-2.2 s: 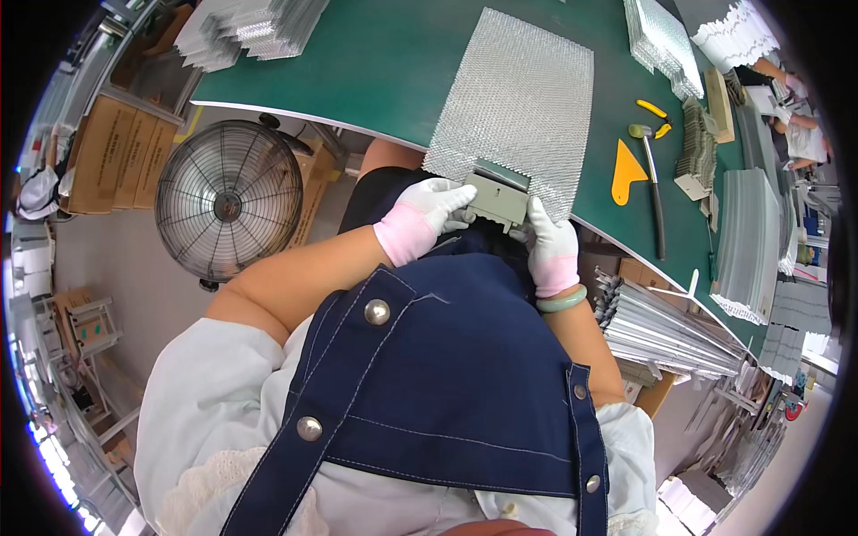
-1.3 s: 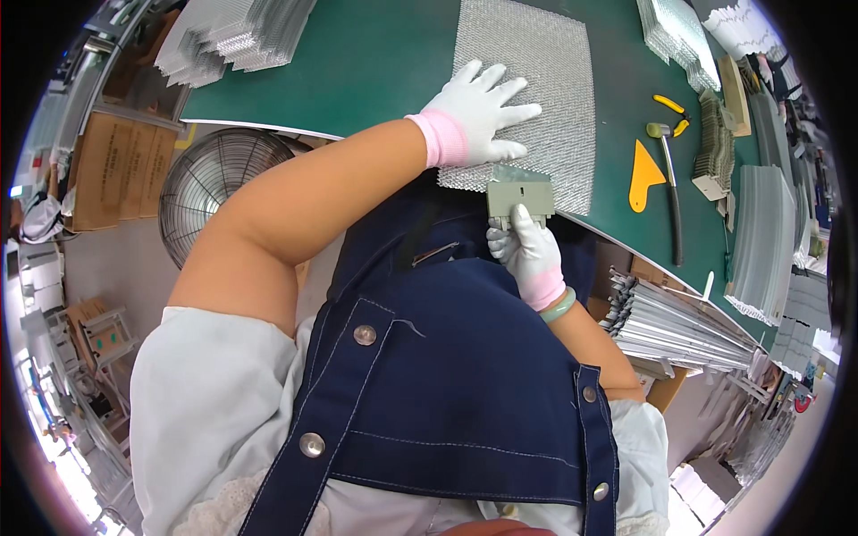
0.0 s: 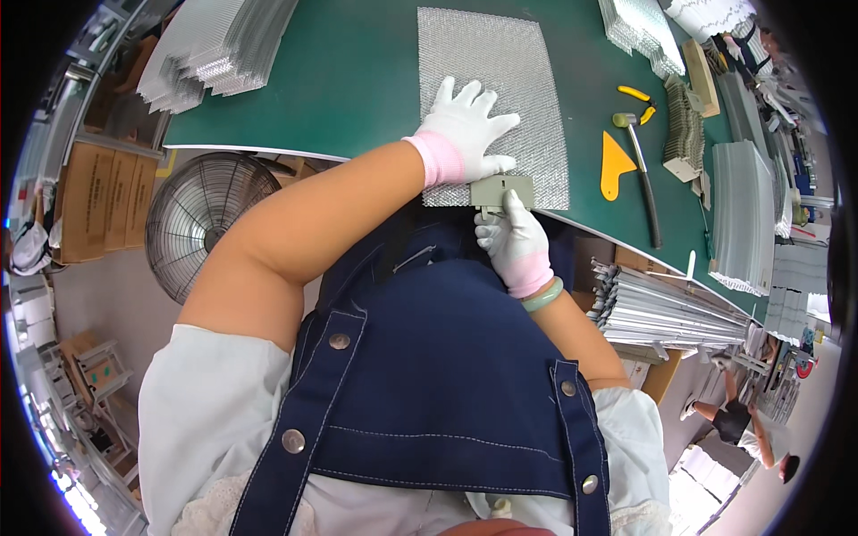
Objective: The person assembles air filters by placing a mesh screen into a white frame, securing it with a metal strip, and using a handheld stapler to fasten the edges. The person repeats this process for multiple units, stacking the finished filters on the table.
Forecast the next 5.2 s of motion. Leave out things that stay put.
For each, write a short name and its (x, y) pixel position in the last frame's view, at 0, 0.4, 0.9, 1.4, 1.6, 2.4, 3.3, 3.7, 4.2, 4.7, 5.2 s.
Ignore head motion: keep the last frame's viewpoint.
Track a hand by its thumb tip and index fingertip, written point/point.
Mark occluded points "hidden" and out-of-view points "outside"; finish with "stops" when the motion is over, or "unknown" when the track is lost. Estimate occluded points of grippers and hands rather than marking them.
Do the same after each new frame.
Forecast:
silver mesh filter sheet: (491, 102) (494, 125) (496, 130) (565, 124) (529, 128) stops
grey-green plastic latch: (501, 192) (499, 223) (474, 233) stops
bent white metal frame strip: hidden hidden hidden hidden (643, 323) (505, 312) (464, 275) (460, 278) (456, 281) (457, 283) (466, 285)
left hand: (505, 166)/(512, 120) (506, 189)/(516, 146) (477, 223)/(513, 156) (535, 209)/(563, 137) (561, 305)/(599, 253) (451, 254)/(450, 230) (412, 209)/(406, 214) (415, 218)/(411, 222) (403, 221)/(403, 217) (397, 222)/(398, 223) (409, 233)/(415, 233)
right hand: (514, 193)/(487, 199) (506, 223)/(483, 226) (532, 257)/(533, 250) (610, 335)/(604, 342) (663, 327)/(650, 311) (591, 280)/(616, 239) (537, 238)/(558, 218) (535, 245)/(536, 240) (531, 255)/(523, 257) (537, 262)/(525, 266) (536, 258)/(526, 248)

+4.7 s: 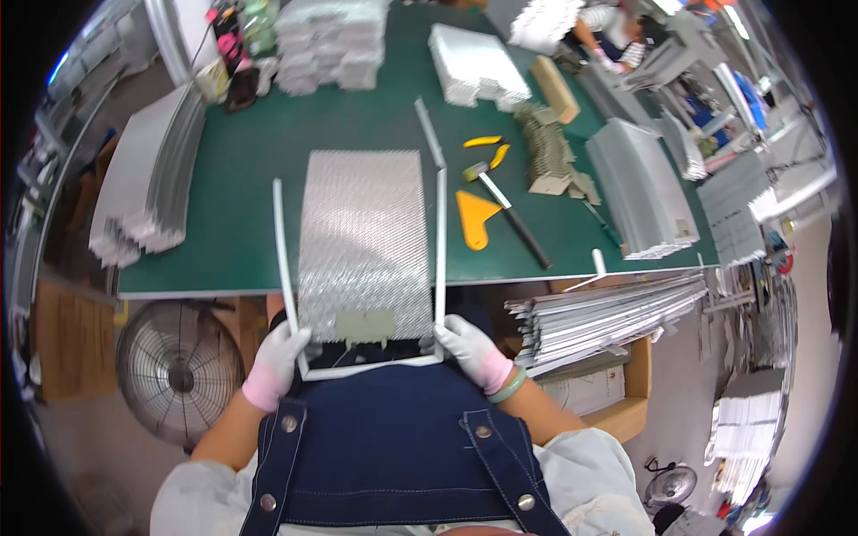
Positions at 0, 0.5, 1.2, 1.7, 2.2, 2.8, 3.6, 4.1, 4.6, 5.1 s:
bent white metal frame strip: (371, 367) (379, 367) (373, 365) (374, 364) (374, 363) (375, 350) (377, 338) stops
left hand: (307, 330)/(312, 331) (317, 337)/(325, 335) (308, 330)/(319, 330) (309, 324)/(323, 322) (310, 326)/(320, 324) (312, 304)/(322, 297) (316, 296)/(327, 290) (316, 306)/(322, 298) (326, 308)/(328, 296) (325, 312)/(336, 306)
right hand: (433, 327)/(430, 334) (432, 324)/(425, 319) (426, 320)/(422, 315) (431, 314)/(425, 309) (429, 313)/(423, 306) (431, 294)/(419, 287) (430, 287)/(424, 282) (424, 289)/(418, 287) stops

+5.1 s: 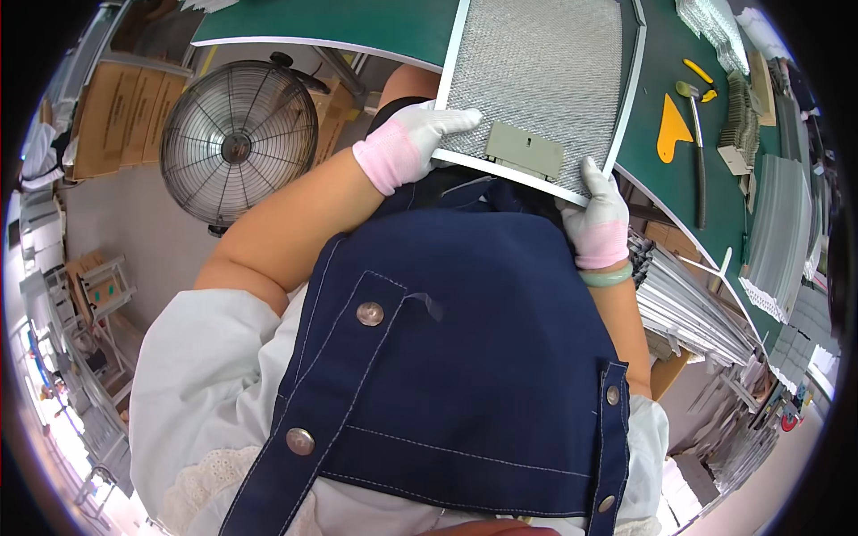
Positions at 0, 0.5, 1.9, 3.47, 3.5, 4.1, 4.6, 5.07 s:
silver mesh filter sheet: (539, 71) (540, 72) (543, 86) (601, 36) (601, 33) (631, 7) (637, 8) (699, 32)
grey-green plastic latch: (524, 150) (525, 153) (519, 168) (511, 218) (509, 222) (501, 224) (490, 246) (645, 294)
bent white metal frame strip: (509, 174) (511, 176) (509, 190) (494, 244) (494, 245) (492, 245) (484, 263) (642, 315)
left hand: (471, 117)/(482, 118) (458, 146)/(482, 128) (462, 117)/(472, 115) outside unknown
right hand: (589, 161)/(586, 153) (585, 164)/(578, 153) (592, 181)/(579, 175) (643, 197)/(650, 140) (642, 199)/(649, 142) (649, 236)/(656, 163) (650, 244)/(670, 163) (770, 246)/(756, 160)

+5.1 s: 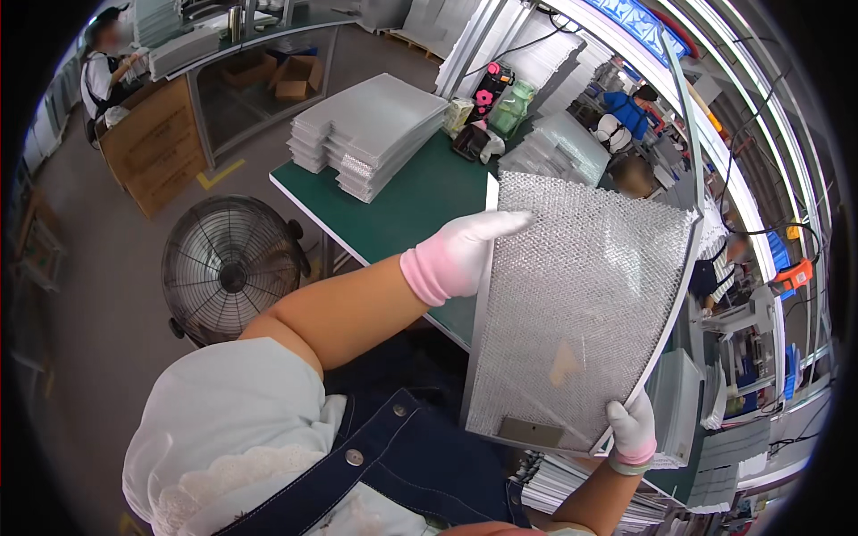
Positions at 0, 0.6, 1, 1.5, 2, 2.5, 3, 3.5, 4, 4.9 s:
silver mesh filter sheet: (576, 308) (507, 378) (492, 398) (483, 399) (482, 398) (482, 396) (474, 390) (477, 392) (473, 392) (477, 398)
grey-green plastic latch: (530, 433) (549, 474) (563, 464) (557, 460) (559, 455) (559, 456) (556, 450) (555, 456) (554, 449) (554, 462)
bent white metal frame strip: (530, 446) (557, 485) (577, 469) (562, 473) (566, 467) (565, 467) (561, 465) (560, 471) (561, 463) (557, 476)
left hand: (526, 216)/(555, 219) (413, 391)/(407, 388) (559, 392)/(556, 369) (551, 378)/(545, 355) (532, 361)/(517, 344) (535, 357)/(519, 342) (526, 350)/(513, 332) (529, 353)/(520, 334) (500, 332)/(490, 317) (494, 324)/(487, 307)
right hand: (610, 404)/(608, 366) (580, 418)/(570, 404) (574, 410)/(572, 396) (561, 380)/(576, 390) (563, 383)/(562, 384) (550, 364)/(556, 364) (554, 372)/(571, 381) (549, 363)/(565, 373) (542, 356)/(544, 357) (521, 336)/(529, 345)

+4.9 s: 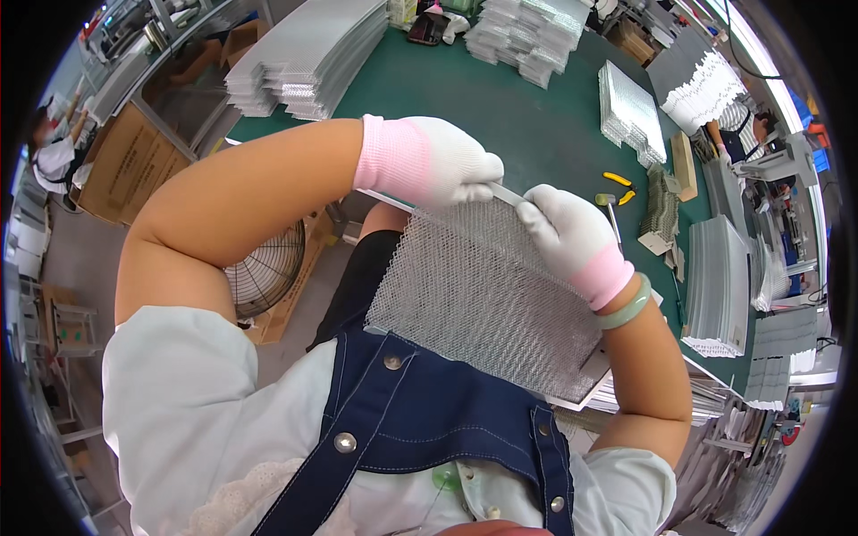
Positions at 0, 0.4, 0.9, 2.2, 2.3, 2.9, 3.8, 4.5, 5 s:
silver mesh filter sheet: (485, 295) (482, 294) (496, 272) (561, 144) (582, 120) (575, 293) (617, 151) (600, 130) (600, 125)
grey-green plastic latch: (593, 364) (588, 359) (590, 364) (480, 254) (504, 218) (520, 209) (532, 202) (529, 194) (549, 182)
bent white metal frame strip: (598, 383) (596, 380) (592, 387) (470, 267) (495, 230) (510, 254) (525, 210) (522, 202) (543, 191)
left hand: (484, 201)/(472, 183) (479, 213)/(461, 202) (464, 196)/(458, 154) (557, 71)/(563, 57) (582, 62)/(584, 48) (496, 226)/(505, 215) (496, 178)/(493, 170) (541, 115)/(554, 103) (591, 51)/(582, 48)
right hand: (520, 208)/(535, 219) (507, 220)/(519, 231) (547, 216)/(548, 225) (633, 186)/(636, 159) (648, 171)/(650, 147) (572, 229)/(559, 233) (565, 233)/(565, 221) (555, 233)/(559, 216) (684, 141)/(713, 121)

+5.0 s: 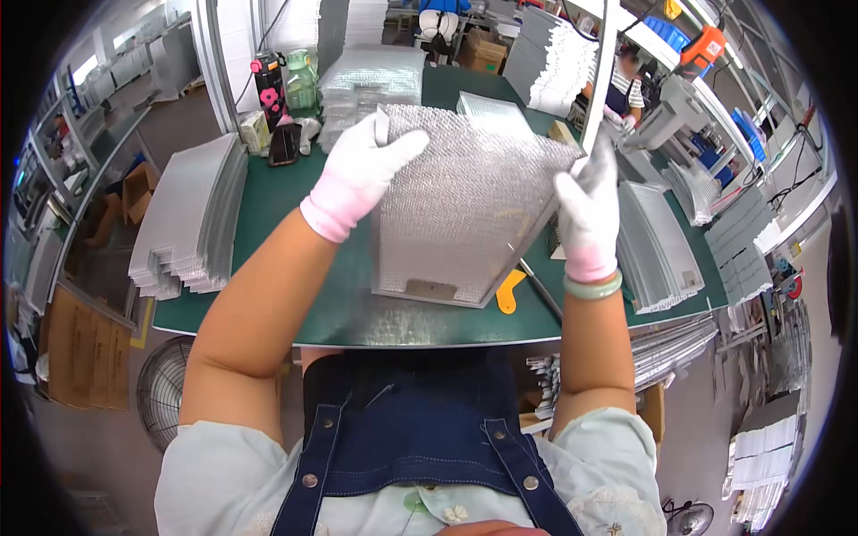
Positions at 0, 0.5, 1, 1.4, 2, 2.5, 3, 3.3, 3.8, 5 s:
silver mesh filter sheet: (459, 208) (466, 206) (466, 300) (463, 309) (477, 315) (476, 315) (475, 315) (478, 316) (475, 319) (426, 308)
grey-green plastic latch: (430, 289) (436, 290) (435, 385) (436, 393) (446, 384) (452, 388) (451, 388) (449, 386) (446, 386) (441, 391)
bent white metal frame strip: (428, 300) (434, 302) (432, 395) (432, 401) (441, 391) (449, 395) (449, 396) (447, 394) (443, 393) (443, 407)
left hand: (422, 138)/(415, 134) (425, 132)/(424, 125) (447, 236)/(442, 228) (458, 247)/(452, 239) (504, 250)/(511, 219) (492, 267)/(480, 254) (479, 251)/(473, 210) (475, 237)/(460, 211) (480, 258)/(480, 225) (382, 227)/(368, 215)
right hand: (548, 178)/(575, 129) (538, 163)/(532, 121) (549, 245)/(538, 211) (533, 257)/(523, 232) (539, 264)/(529, 242) (538, 275)/(523, 252) (530, 255)/(541, 255) (528, 254)/(539, 260) (529, 259)/(537, 262) (496, 306)/(513, 295)

